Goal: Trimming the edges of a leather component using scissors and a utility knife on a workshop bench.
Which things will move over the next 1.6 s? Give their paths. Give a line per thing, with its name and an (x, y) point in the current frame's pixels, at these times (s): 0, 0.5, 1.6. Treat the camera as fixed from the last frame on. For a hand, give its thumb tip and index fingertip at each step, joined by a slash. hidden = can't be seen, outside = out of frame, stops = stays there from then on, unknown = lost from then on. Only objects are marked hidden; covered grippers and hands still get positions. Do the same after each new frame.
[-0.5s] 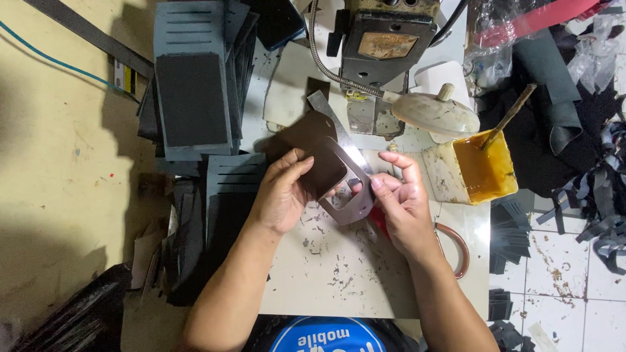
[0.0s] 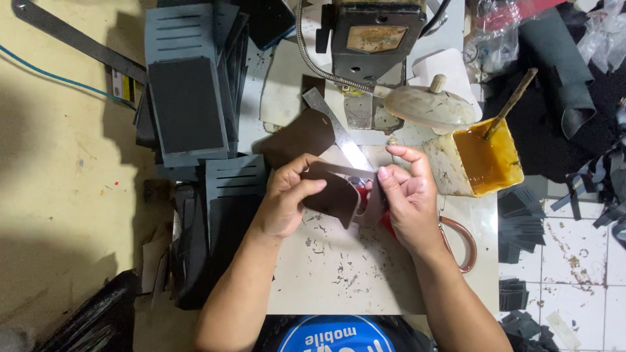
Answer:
left hand: (327, 184)/(333, 169) (325, 191)/(334, 183) (322, 188)/(333, 177)

